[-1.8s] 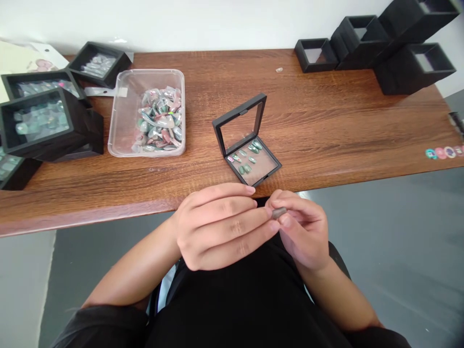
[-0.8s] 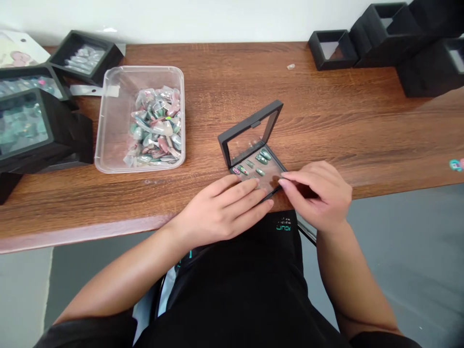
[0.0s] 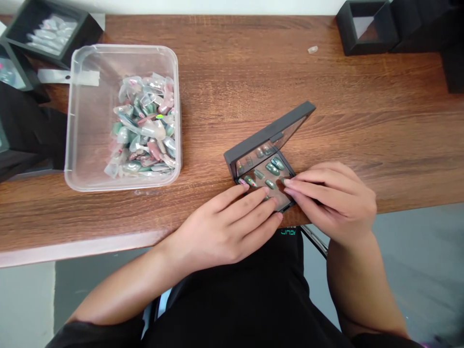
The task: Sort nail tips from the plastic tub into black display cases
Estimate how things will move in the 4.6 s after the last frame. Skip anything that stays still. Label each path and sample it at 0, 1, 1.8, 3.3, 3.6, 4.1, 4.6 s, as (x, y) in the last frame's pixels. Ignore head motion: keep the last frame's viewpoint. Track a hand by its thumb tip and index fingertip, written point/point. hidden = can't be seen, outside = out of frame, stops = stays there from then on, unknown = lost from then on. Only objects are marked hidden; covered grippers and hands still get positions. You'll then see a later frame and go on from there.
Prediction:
black hinged display case: (265, 168) (264, 170) (264, 170) (265, 181) stops
green nail tip: (283, 183) (279, 183) (270, 187) (275, 188) stops
left hand: (261, 228)/(279, 218) (250, 232)/(267, 226) (251, 230)/(268, 224) (138, 177)/(140, 165) (144, 130)/(145, 111) (108, 93)/(123, 56) (130, 125)/(124, 68)
right hand: (289, 191)/(284, 187) (287, 192)/(282, 186) (284, 197)/(276, 189) (287, 198)/(292, 193) (298, 193)/(303, 192) (305, 191)/(314, 194) (314, 196)/(314, 202)

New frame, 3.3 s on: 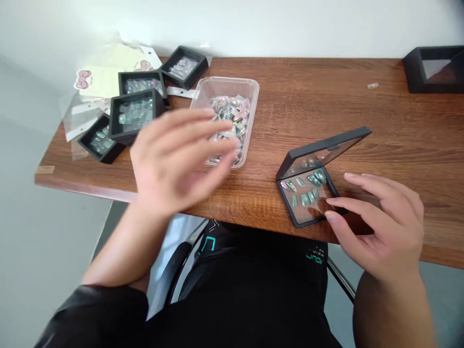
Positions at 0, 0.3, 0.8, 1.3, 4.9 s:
left hand: (225, 154)/(232, 146) (222, 128)/(224, 115) (216, 101)/(231, 81) (222, 122)/(235, 88) (222, 137)/(223, 142)
right hand: (324, 210)/(332, 204) (337, 208)/(345, 205) (345, 209)/(358, 207) (356, 215)/(355, 219) (345, 208)/(334, 198)

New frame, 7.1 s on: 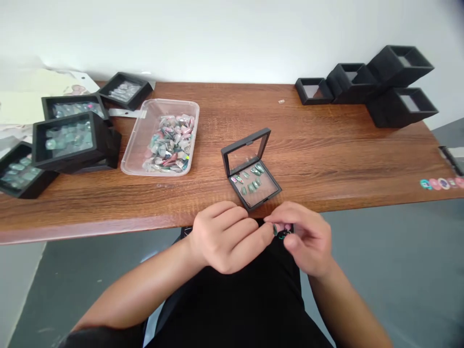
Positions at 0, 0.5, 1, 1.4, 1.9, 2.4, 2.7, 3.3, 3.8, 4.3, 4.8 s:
black hinged display case: (251, 172) (251, 172) (249, 171) (247, 171) (246, 168) (246, 167) (246, 167) (246, 167) (251, 169) (257, 178) (257, 181)
green nail tip: (276, 230) (280, 234) (270, 184) (262, 182) (263, 180) (263, 177) (261, 177) (260, 176) (259, 183) stops
left hand: (269, 230)/(266, 232) (271, 233)/(267, 236) (256, 215)/(258, 204) (251, 210)/(256, 204) (248, 212)/(254, 211) (252, 213)/(256, 208) (252, 211)/(255, 202) (251, 208)/(252, 201) (239, 212)/(243, 206) (237, 209)/(240, 207) (238, 206)/(248, 193)
right hand: (284, 232)/(268, 219) (272, 240)/(266, 227) (270, 188)/(265, 183) (264, 190)/(262, 179) (267, 183)/(266, 178) (266, 182)/(265, 176) (265, 182)/(265, 181) (268, 180)/(266, 179) (270, 145)/(269, 112) (276, 167)/(266, 161) (267, 204)/(262, 203)

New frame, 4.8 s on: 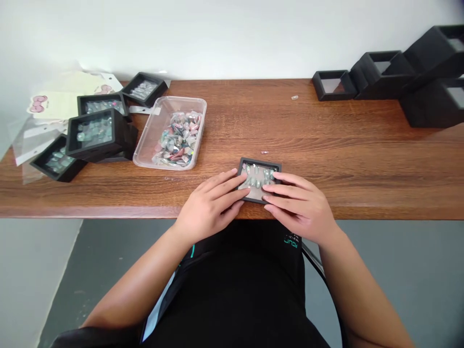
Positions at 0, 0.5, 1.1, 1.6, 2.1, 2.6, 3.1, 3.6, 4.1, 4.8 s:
black hinged display case: (259, 181) (252, 194) (243, 219) (245, 208) (244, 192) (250, 183) (247, 180) (248, 174) stops
left hand: (239, 204)/(250, 192) (251, 221)/(258, 203) (240, 237)/(251, 228) (220, 217)/(237, 204) (241, 220)/(223, 162) (248, 216)/(227, 151) (251, 211)/(229, 154) (255, 204)/(240, 160) (252, 194)/(241, 159) (252, 200)/(247, 162)
right hand: (268, 205)/(263, 203) (262, 218)/(257, 217) (260, 239)/(254, 240) (264, 223)/(255, 227) (260, 211)/(252, 206) (264, 196)/(264, 190) (267, 168)/(265, 165) (268, 167)/(267, 168) (266, 170)/(267, 170) (264, 172)/(265, 171)

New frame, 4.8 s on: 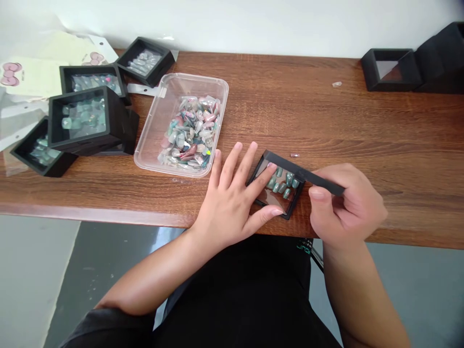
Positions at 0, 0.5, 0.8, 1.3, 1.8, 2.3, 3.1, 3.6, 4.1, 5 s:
black hinged display case: (279, 186) (281, 186) (281, 186) (281, 186) (282, 186) (283, 188) (282, 187) (282, 188) (288, 192) (276, 194)
left hand: (281, 215)/(276, 167) (281, 218)/(278, 171) (281, 217)/(274, 171) (272, 207)/(268, 178) (276, 219)/(282, 183) (280, 225)/(286, 189) (279, 224)/(287, 187) (280, 226)/(288, 185) (274, 222)/(260, 161) (272, 234)/(281, 197)
right hand: (307, 187)/(306, 184) (304, 190)/(308, 185) (303, 191)/(307, 185) (303, 191)/(307, 185) (303, 190)/(306, 184) (302, 193)/(307, 185) (301, 192)/(308, 186) (301, 192)/(308, 186) (332, 195)/(313, 189) (292, 215)/(294, 215)

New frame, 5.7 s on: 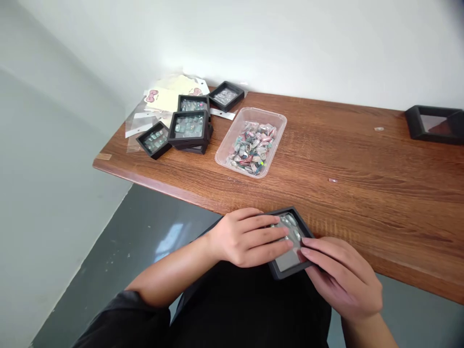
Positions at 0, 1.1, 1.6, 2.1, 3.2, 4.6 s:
black hinged display case: (287, 243) (185, 172) (184, 125) (174, 129) (191, 126) (188, 139)
stack of filled black display cases: (190, 131) (190, 131) (190, 131) (193, 149) (199, 144) (197, 157)
left hand: (280, 250)/(290, 245) (178, 194)/(149, 157) (192, 167)/(176, 105) (177, 155)/(189, 125) (189, 137)/(189, 124) (183, 167)/(176, 141)
right hand: (304, 252)/(300, 251) (179, 156)/(198, 145) (194, 112)/(204, 118) unknown

